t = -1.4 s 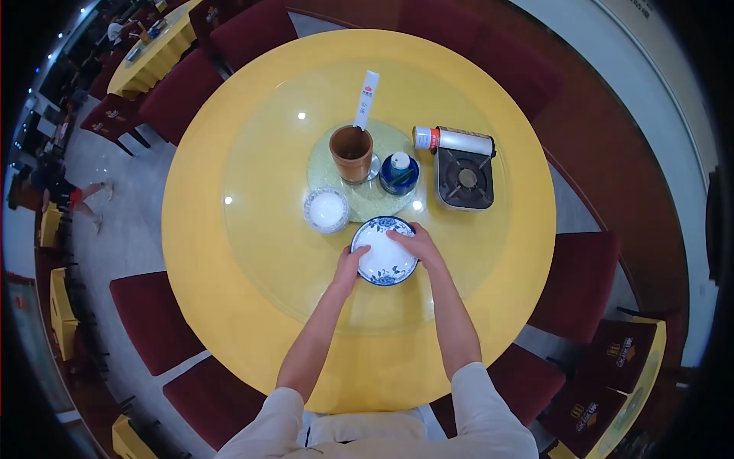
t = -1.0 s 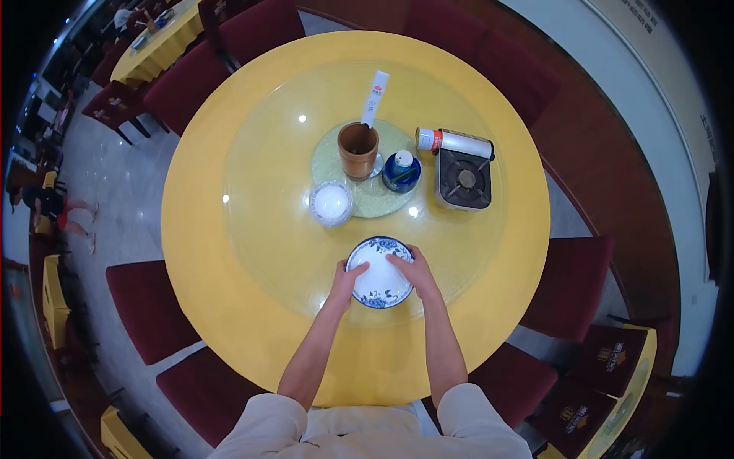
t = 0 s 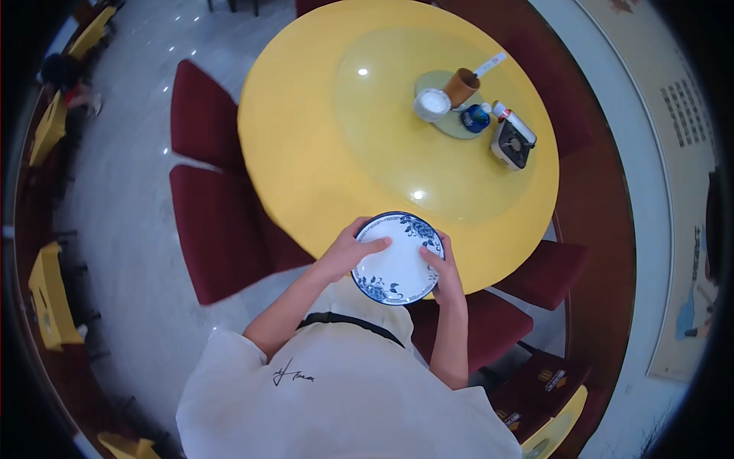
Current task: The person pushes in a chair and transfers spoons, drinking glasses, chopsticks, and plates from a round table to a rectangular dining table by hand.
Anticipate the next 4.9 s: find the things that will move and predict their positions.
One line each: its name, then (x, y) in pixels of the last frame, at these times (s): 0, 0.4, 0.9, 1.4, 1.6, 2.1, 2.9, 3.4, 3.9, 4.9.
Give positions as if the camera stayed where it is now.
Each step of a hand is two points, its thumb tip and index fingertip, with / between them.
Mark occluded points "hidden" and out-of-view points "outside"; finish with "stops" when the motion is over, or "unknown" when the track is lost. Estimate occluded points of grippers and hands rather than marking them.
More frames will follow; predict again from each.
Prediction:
stack of blue-and-white floral plates: (397, 258) (297, 363) (159, 421) (95, 386) (74, 367) (52, 335) (29, 284) (29, 280) (35, 281) (38, 282)
left hand: (389, 237)/(381, 223) (279, 358)/(274, 343) (149, 422)/(157, 414) (90, 387)/(100, 386) (71, 371)/(80, 372) (50, 338)/(57, 340) (27, 287)/(31, 289) (27, 283)/(31, 284) (34, 284)/(37, 286) (37, 284)/(37, 286)
right hand: (421, 245)/(426, 228) (303, 354)/(296, 325) (145, 411)/(143, 396) (86, 375)/(88, 368) (66, 358)/(70, 354) (46, 329)/(50, 326) (26, 279)/(30, 277) (28, 276)/(30, 275) (32, 278)/(34, 277) (31, 273)/(34, 270)

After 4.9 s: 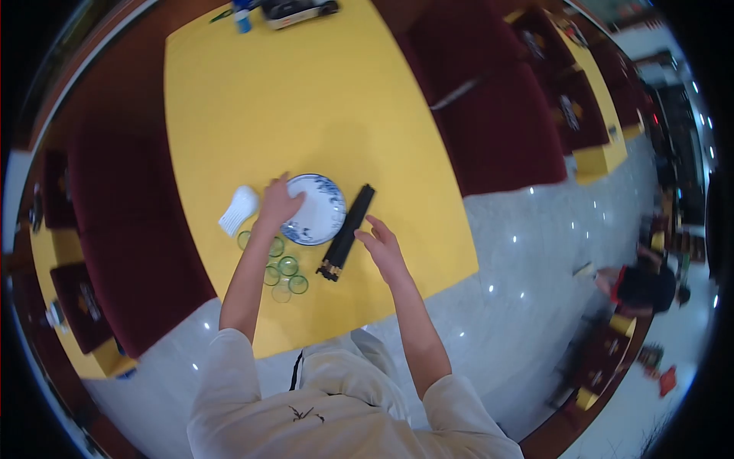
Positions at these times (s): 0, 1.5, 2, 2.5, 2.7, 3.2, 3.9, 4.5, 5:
left hand: (299, 192)/(287, 176) outside outside outside outside outside outside outside outside
right hand: (358, 232)/(367, 218) outside outside outside outside outside outside outside outside

